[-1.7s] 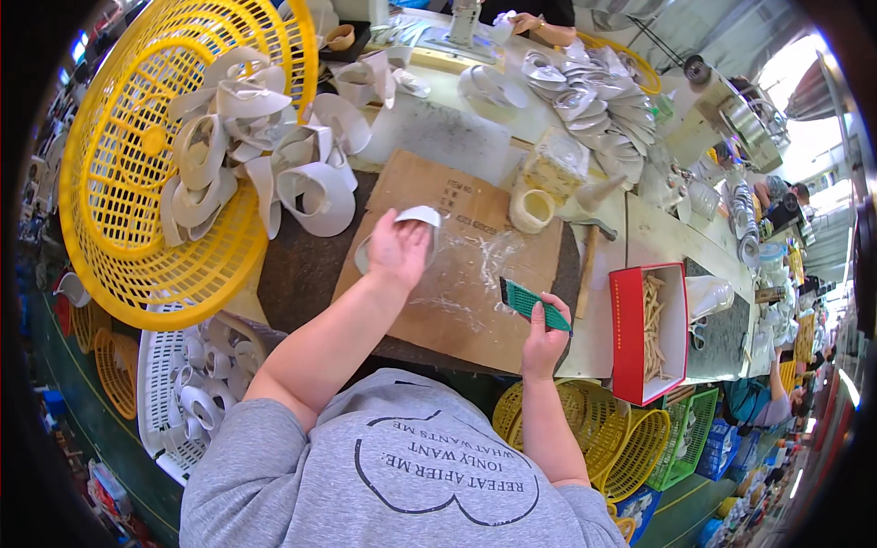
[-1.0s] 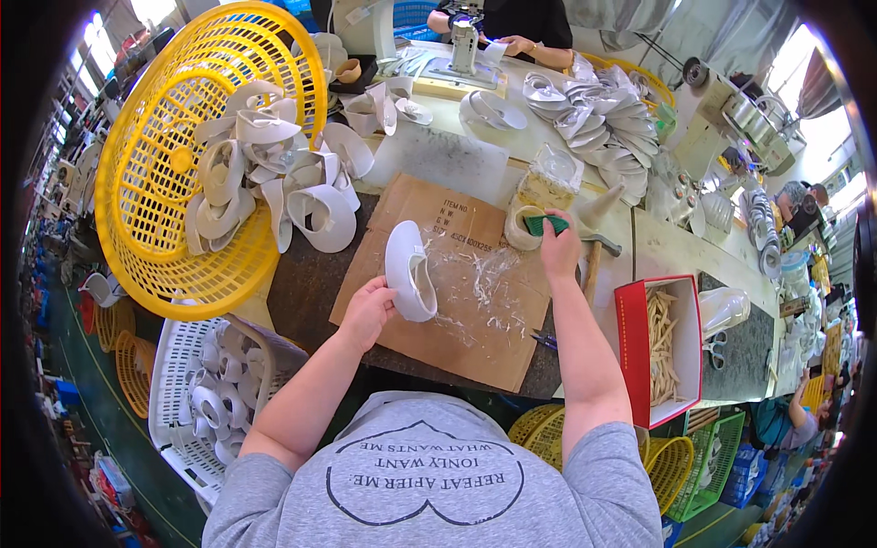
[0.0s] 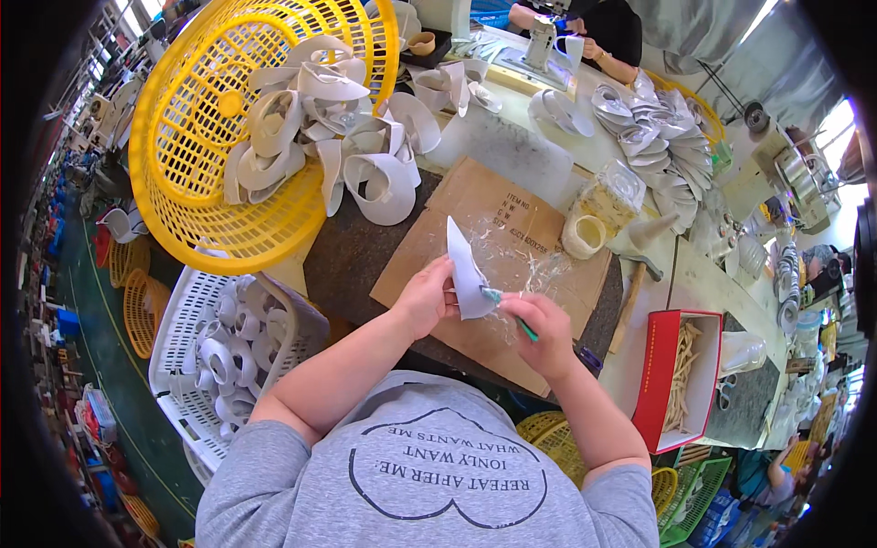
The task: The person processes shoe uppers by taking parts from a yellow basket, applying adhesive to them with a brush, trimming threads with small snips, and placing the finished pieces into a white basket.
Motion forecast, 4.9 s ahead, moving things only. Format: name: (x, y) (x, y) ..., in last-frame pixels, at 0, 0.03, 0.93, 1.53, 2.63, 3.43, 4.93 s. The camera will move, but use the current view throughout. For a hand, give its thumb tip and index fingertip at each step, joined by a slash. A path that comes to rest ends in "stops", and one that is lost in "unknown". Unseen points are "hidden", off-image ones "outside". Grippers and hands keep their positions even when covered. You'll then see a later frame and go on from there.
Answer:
green adhesive brush: (510, 311) (512, 309) (590, 265) (611, 251) (489, 262) (615, 239) (484, 318)
white shoe upper: (467, 271) (470, 272) (448, 293) (444, 293) (447, 292) (448, 293) (428, 289)
left hand: (451, 260)/(471, 261) (452, 261)/(472, 262) (416, 295)/(441, 295) (421, 282)/(438, 281) (421, 285)/(432, 284) (421, 308)/(427, 303) (362, 282)/(413, 276)
right hand: (511, 321)/(500, 301) (513, 320)/(504, 300) (596, 263)/(601, 258) (619, 240)/(621, 236) (483, 251)/(492, 256) (623, 233)/(624, 229) (488, 326)/(478, 314)

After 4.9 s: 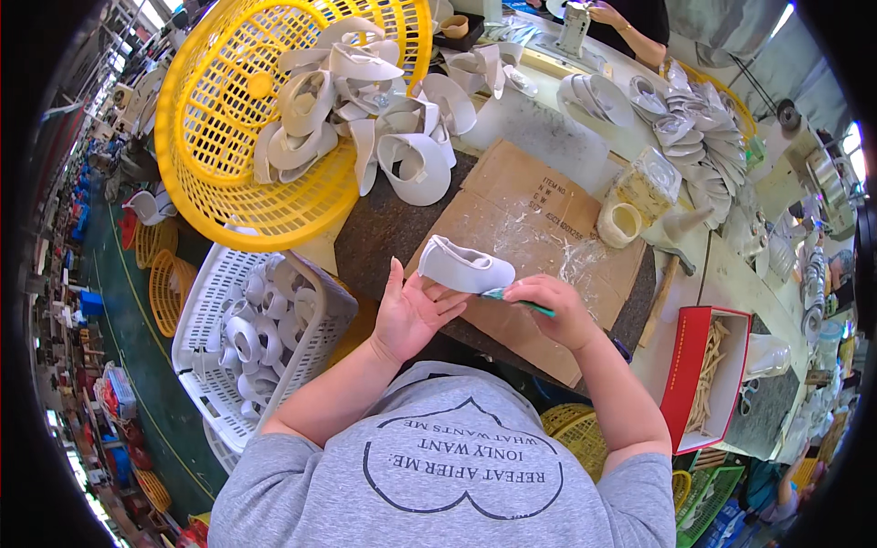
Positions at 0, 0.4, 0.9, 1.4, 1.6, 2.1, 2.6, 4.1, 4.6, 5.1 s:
green adhesive brush: (518, 300) (525, 271) (526, 267) (459, 257) (421, 261) (396, 264) (419, 127) (496, 329) (540, 312) (498, 325)
white shoe upper: (463, 267) (453, 286) (448, 300) (233, 353) (235, 362) (237, 364) (227, 368) stops
white shoe upper: (363, 153) (363, 153) (363, 153) (363, 153) (363, 153) (363, 153) (369, 151) (426, 259) (491, 248) (471, 255)
left hand: (394, 259)/(446, 256) (407, 286)/(436, 300) (428, 300)/(432, 297) (239, 377)/(246, 373) (241, 379)/(249, 377) (241, 378)/(240, 378) (239, 328)/(241, 325) (397, 214)/(389, 211) (444, 206)/(446, 211) (458, 236)/(473, 244)
right hand: (521, 309)/(512, 296) (532, 264)/(531, 258) (535, 260)/(536, 252) (465, 246)/(468, 237) (425, 250)/(429, 242) (401, 247)/(404, 247) (383, 150)/(378, 146) (489, 296)/(475, 296) (548, 271)/(536, 267) (487, 327)/(488, 307)

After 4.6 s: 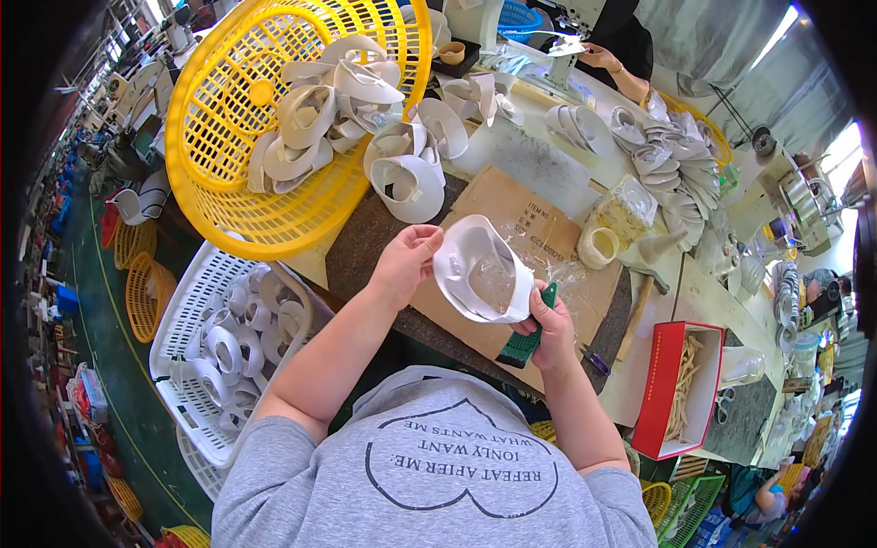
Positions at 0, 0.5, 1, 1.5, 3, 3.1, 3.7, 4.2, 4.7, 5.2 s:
green adhesive brush: (528, 329) (489, 341) (492, 271) (504, 291) (550, 282) (520, 277) (497, 289) (530, 236) (507, 273) (611, 269)
white shoe upper: (482, 270) (465, 275) (475, 300) (470, 298) (482, 258) (479, 259) (472, 267) (502, 235) (491, 264) (475, 259)
left hand: (438, 230)/(439, 235) (452, 257)/(465, 266) (472, 280)/(483, 284) (457, 282)/(466, 289) (485, 239)/(487, 241) (482, 240)/(484, 240) (464, 259)/(470, 252) (489, 243)/(489, 233) (468, 296)/(462, 290) (429, 267)/(445, 261)
right hand: (535, 291)/(524, 288) (478, 343)/(479, 324) (489, 277)/(500, 262) (497, 295)/(509, 287) (557, 273)/(557, 269) (525, 272)/(525, 266) (505, 284)/(508, 278) (537, 234)/(540, 228) (512, 266)/(512, 261) (617, 264)/(617, 260)

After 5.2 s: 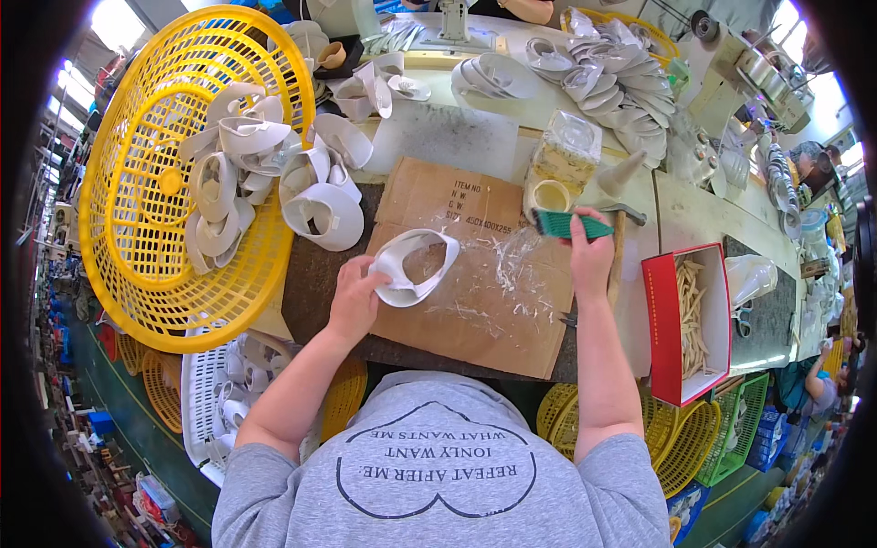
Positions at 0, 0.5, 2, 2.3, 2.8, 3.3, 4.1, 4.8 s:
green adhesive brush: (570, 225) (586, 205) (500, 256) (565, 245) (574, 199) (494, 233) (468, 313) (448, 279)
white shoe upper: (414, 266) (418, 265) (411, 268) (405, 263) (436, 264) (439, 270) (422, 264) (399, 292)
left hand: (373, 288)/(386, 278) (395, 279)/(381, 276) (380, 280)/(390, 276) (403, 221)/(435, 223) (418, 283)/(430, 276) (415, 279)/(431, 265) (371, 245)/(425, 243) (362, 307)/(388, 297)
right hand: (574, 217)/(575, 212) (591, 196)/(592, 193) (511, 251)/(514, 239) (584, 244)/(586, 233) (580, 195)/(583, 187) (504, 222)/(502, 214) (477, 324)/(461, 320) (454, 270)/(456, 261)

